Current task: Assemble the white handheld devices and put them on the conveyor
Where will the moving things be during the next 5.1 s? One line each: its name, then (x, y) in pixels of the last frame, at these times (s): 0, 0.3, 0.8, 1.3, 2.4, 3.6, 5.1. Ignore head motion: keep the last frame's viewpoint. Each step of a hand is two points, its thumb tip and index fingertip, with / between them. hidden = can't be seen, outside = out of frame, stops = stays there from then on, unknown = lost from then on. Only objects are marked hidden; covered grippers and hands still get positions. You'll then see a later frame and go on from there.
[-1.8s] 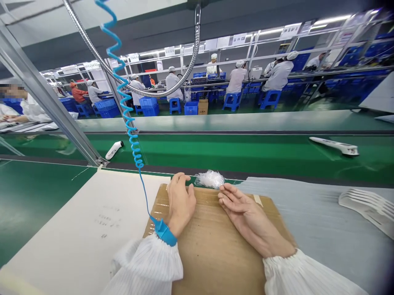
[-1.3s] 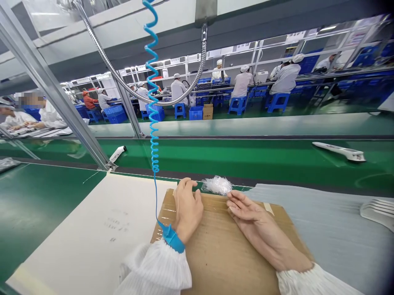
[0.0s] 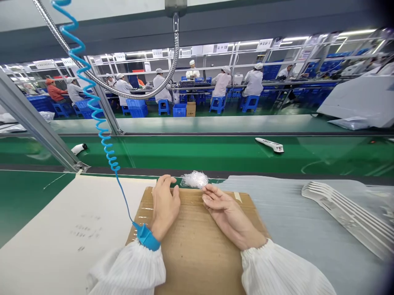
white handheld device body: (270, 145) (270, 145) (270, 145) (270, 145) (270, 145) (220, 157) (190, 181)
left hand: (174, 186)/(176, 182) (174, 186)/(177, 182) (174, 187)/(177, 182) (174, 187)/(177, 182) (174, 187)/(178, 185) (183, 187)/(185, 183) (194, 192)/(196, 186)
right hand: (205, 201)/(207, 187) (205, 200)/(208, 187) (204, 200)/(208, 187) (204, 200)/(208, 187) (204, 200)/(207, 186) (238, 148)/(236, 145) (202, 175)/(203, 182)

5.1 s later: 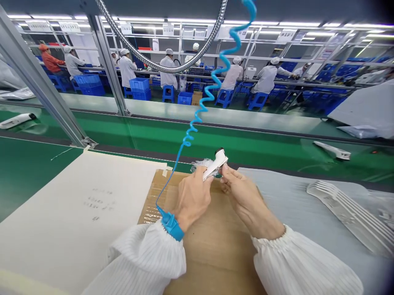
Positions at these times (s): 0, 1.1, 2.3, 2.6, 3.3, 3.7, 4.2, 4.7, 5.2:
white handheld device body: (215, 165) (190, 157) (194, 165) (202, 151) (256, 187) (245, 173) (248, 175) (234, 170) (167, 134)
white plastic front cover: hidden hidden (220, 169) (233, 170) (267, 192) (261, 175) (256, 177) (238, 169) (168, 133)
left hand: (209, 177)/(210, 172) (185, 165)/(188, 166) (206, 169)/(199, 171) (193, 160)/(195, 155) (237, 204)/(230, 186) (224, 183)/(219, 168) (225, 189)/(220, 175) (201, 165)/(202, 173) (164, 144)/(164, 136)
right hand: (220, 162)/(218, 169) (215, 178)/(208, 168) (220, 173)/(218, 162) (224, 172)/(222, 166) (253, 163)/(240, 178) (230, 167)/(218, 169) (237, 167)/(233, 172) (231, 166)/(217, 166) (225, 169)/(218, 168)

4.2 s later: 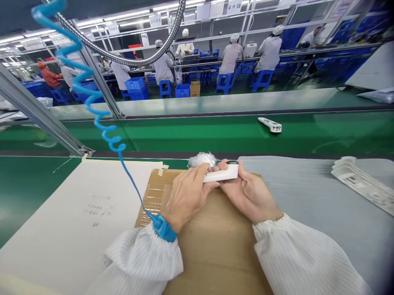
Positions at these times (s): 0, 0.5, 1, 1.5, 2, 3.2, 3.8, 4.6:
white handheld device body: (220, 173) (205, 168) (154, 133) (88, 137) stops
white handheld device body: (270, 125) (270, 125) (270, 125) (270, 125) (270, 125) (220, 173) (177, 154) (178, 154)
white plastic front cover: (221, 176) (206, 167) (155, 132) (88, 138) stops
left hand: (219, 184)/(214, 169) (193, 162)/(195, 169) (158, 143)/(157, 136) (191, 165)/(193, 151) (199, 175)/(203, 167) (220, 180)/(223, 184) (184, 162)/(187, 166) (188, 160)/(186, 159)
right hand: (232, 159)/(226, 165) (225, 158)/(210, 160) (220, 162)/(213, 162) (216, 170)/(217, 161) (221, 163)/(218, 159) (236, 147)/(228, 150) (217, 155)/(216, 161) (353, 181)/(378, 188)

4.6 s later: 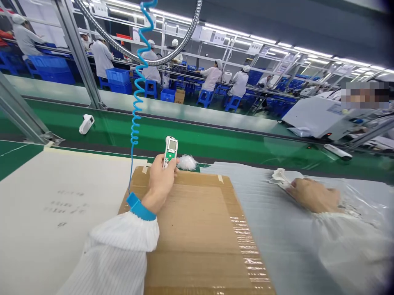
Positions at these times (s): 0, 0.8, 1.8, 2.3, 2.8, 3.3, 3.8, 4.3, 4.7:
white handheld device body: (171, 152) (183, 155) (208, 167) (205, 171) (200, 169) (142, 145) (143, 129) (97, 130) (97, 130)
white plastic front cover: (284, 182) (199, 166) (207, 171) (204, 174) (199, 170) (141, 145) (143, 129) (97, 130) (97, 130)
left hand: (177, 159)/(174, 157) (186, 161)/(185, 160) (202, 178)/(194, 173) (206, 177)/(202, 164) (189, 165)/(189, 183) (153, 152)/(151, 152) (155, 139)/(155, 135) (183, 172)/(192, 171) (169, 165)/(168, 155)
right hand: (284, 184)/(295, 189) (203, 163)/(202, 156) (216, 155)/(206, 162) (206, 162)/(201, 165) (218, 156)/(207, 158) (206, 160)/(197, 159) (214, 158)/(207, 159) (217, 159)/(212, 161) (203, 170)/(211, 161)

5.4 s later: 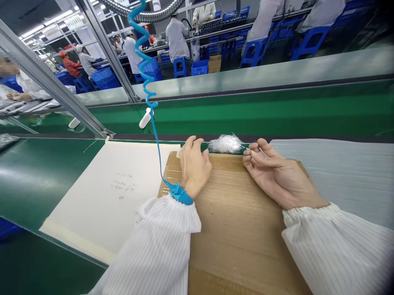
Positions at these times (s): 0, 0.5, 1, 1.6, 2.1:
right hand: (249, 153)/(263, 140) (249, 158)/(263, 141) (248, 158)/(261, 141) (248, 154)/(260, 144) (249, 162)/(262, 143)

